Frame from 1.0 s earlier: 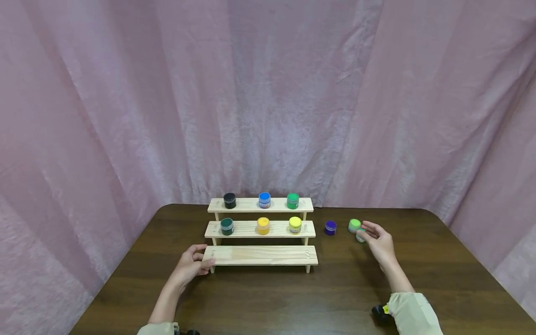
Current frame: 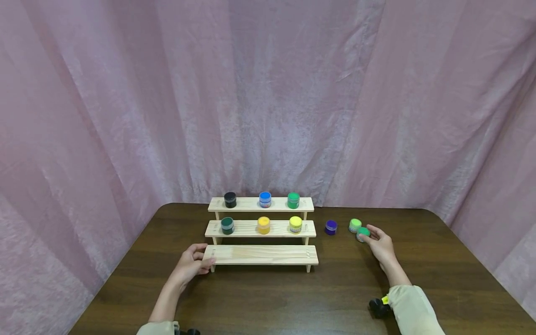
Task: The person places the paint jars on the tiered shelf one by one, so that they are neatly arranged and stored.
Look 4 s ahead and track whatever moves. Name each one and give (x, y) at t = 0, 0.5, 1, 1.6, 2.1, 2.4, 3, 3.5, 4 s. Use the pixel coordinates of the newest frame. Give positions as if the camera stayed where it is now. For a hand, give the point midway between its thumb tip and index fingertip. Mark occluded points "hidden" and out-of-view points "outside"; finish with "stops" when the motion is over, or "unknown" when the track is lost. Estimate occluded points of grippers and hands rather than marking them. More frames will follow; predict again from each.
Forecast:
green paint jar: (363, 234) (363, 235) (362, 235) (358, 232) (349, 227) (340, 222) (315, 217) (288, 221) (256, 232)
right hand: (361, 229) (360, 230) (359, 229) (355, 227) (346, 221) (337, 217) (312, 212) (284, 216) (253, 226)

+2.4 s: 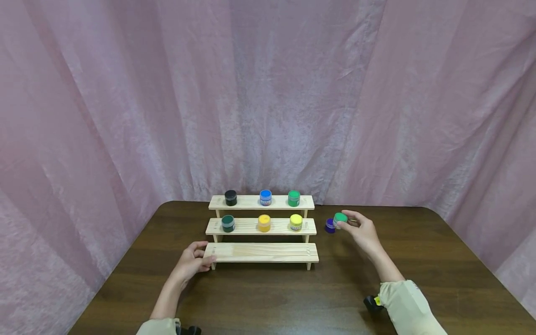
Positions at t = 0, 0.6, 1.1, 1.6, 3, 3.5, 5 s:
green paint jar: (340, 221) (316, 215) (288, 219) (257, 230) (228, 249) stops
right hand: (337, 215) (313, 210) (284, 214) (254, 224) (223, 246) (226, 242) (292, 210)

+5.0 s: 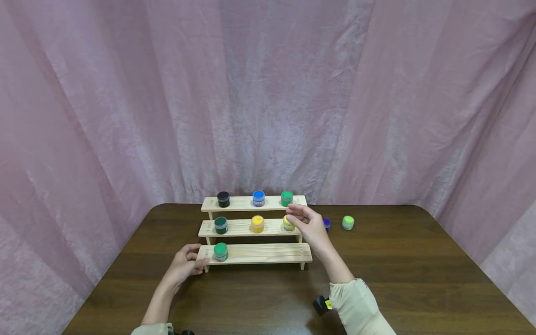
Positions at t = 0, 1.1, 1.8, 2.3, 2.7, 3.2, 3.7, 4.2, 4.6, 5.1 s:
lime green paint jar: (348, 222) (348, 222) (348, 222) (348, 223) (348, 224) (347, 224) (349, 224) (345, 220) (341, 216) (332, 213)
right hand: (285, 210) (343, 214) (350, 217) (347, 220) (346, 221) (343, 219) (347, 219) (344, 215) (340, 211) (332, 209)

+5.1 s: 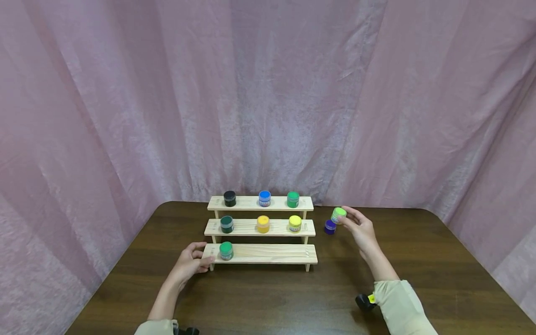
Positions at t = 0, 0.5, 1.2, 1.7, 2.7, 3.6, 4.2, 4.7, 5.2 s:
lime green paint jar: (338, 215) (326, 215) (292, 228) (271, 241) (265, 249) stops
right hand: (338, 210) (325, 209) (291, 223) (269, 237) (262, 244) (262, 243) (276, 239) (298, 220) (323, 211)

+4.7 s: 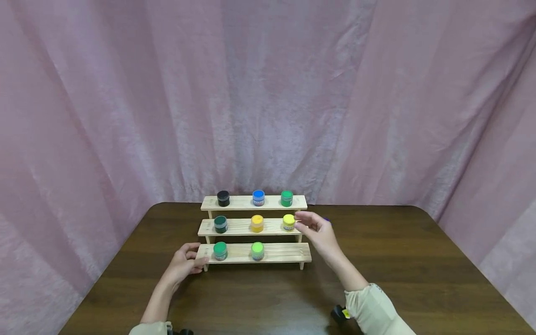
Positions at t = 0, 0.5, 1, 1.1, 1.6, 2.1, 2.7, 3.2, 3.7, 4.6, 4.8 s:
purple paint jar: (324, 225) (324, 225) (324, 225) (324, 225) (324, 225) (324, 225) (325, 226) (325, 228) (327, 226) (318, 225) (311, 228)
right hand: (292, 218) (317, 209) (322, 211) (323, 212) (324, 216) (322, 220) (321, 222) (322, 223) (323, 222) (315, 221) (308, 224)

